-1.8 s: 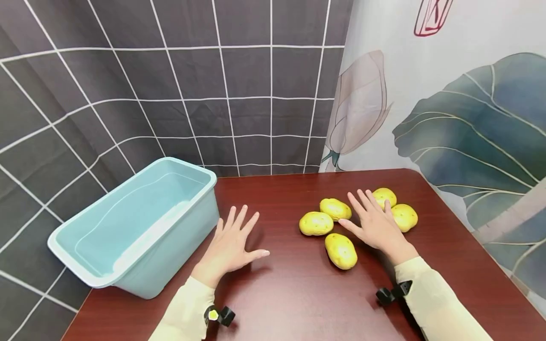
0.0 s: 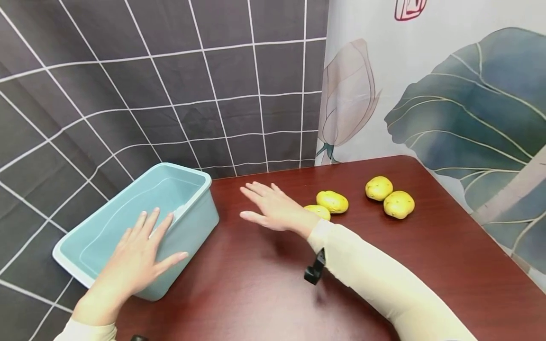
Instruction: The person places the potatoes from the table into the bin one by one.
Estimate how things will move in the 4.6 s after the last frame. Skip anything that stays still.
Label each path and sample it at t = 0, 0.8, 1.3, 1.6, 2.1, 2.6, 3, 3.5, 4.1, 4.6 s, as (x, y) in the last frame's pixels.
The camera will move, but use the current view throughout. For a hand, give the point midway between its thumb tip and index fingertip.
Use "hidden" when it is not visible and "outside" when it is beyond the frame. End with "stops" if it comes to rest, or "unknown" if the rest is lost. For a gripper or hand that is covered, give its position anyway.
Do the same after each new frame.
light blue plastic bin: (141, 230) (140, 230) (150, 227) (155, 224) (167, 222) (185, 220) (198, 222) (216, 220) (254, 222) (258, 220)
left hand: (182, 235) (181, 234) (151, 218) (140, 215) (166, 218) (224, 223) (258, 213) (279, 217) (229, 205) unknown
right hand: (244, 202) (202, 182) (211, 186) (217, 189) (230, 189) (249, 172) (249, 169) (262, 164) (280, 163) (280, 162)

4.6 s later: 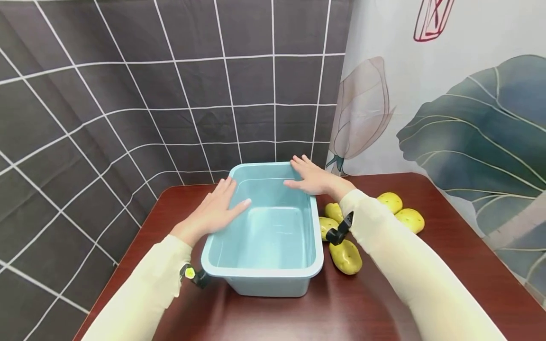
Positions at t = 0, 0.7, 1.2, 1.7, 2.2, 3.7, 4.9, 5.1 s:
yellow potato: (409, 222) (409, 222) (409, 222) (409, 222) (409, 222) (401, 221) (399, 208) (394, 203)
right hand: (291, 171) (289, 171) (290, 171) (293, 168) (348, 173) (403, 214) (398, 201) (393, 196)

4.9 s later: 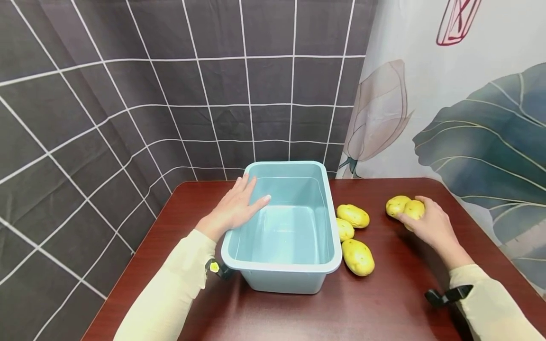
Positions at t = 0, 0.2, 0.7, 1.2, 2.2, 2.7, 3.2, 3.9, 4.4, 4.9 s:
yellow potato: (415, 212) (410, 207) (387, 188) (350, 167) (274, 165) (263, 176) (259, 190) (263, 203) (266, 207) (270, 211)
right hand: (413, 206) (408, 200) (384, 180) (345, 161) (271, 163) (259, 177) (255, 192) (258, 203) (259, 209) (262, 216)

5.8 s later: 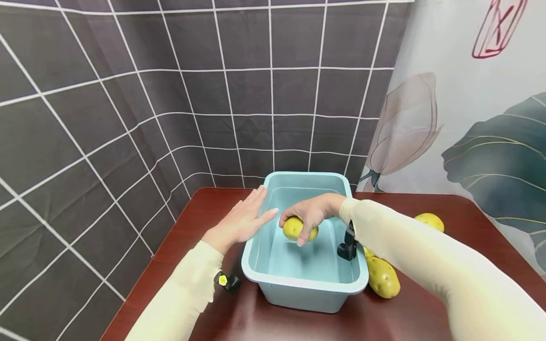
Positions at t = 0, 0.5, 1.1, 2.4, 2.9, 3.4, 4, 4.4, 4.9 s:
yellow potato: (299, 229) (300, 234) (311, 246) stops
yellow potato: (429, 224) (429, 224) (429, 224) (429, 224) (429, 224) (429, 224) (428, 225) (424, 223) (419, 220)
right hand: (293, 237) (293, 242) (287, 234) (399, 200) (446, 213) (452, 227) (445, 224) (435, 217) (422, 217)

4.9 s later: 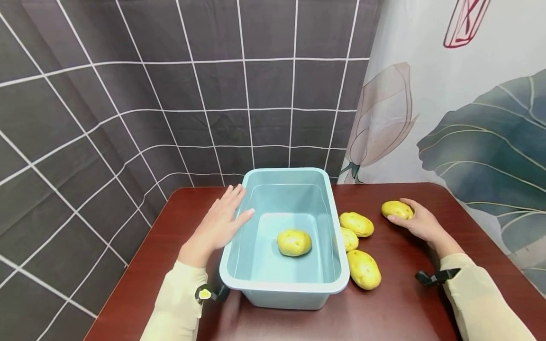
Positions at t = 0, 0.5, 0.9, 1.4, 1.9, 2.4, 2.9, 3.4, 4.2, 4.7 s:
yellow potato: (398, 211) (396, 214) (393, 219) (395, 222) (392, 215) (390, 207) (382, 201) (356, 193) (297, 180) (268, 173)
left hand: (252, 200) (250, 210) stops
right hand: (401, 207) (400, 212) (397, 217) (397, 220) (395, 212) (390, 202) (384, 199) (359, 191) (301, 178) (274, 170)

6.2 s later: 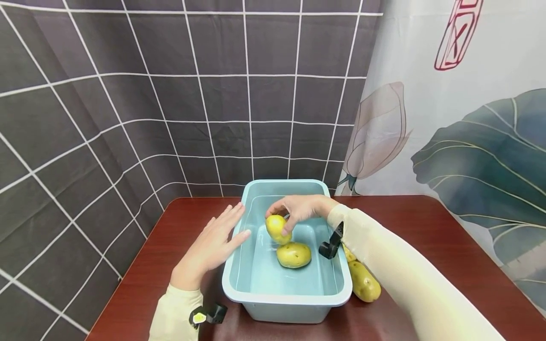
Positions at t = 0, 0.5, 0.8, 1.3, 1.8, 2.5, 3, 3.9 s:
right hand: (276, 228) (280, 231) (278, 227) (273, 215) (288, 190) (360, 197) (371, 214) (364, 230)

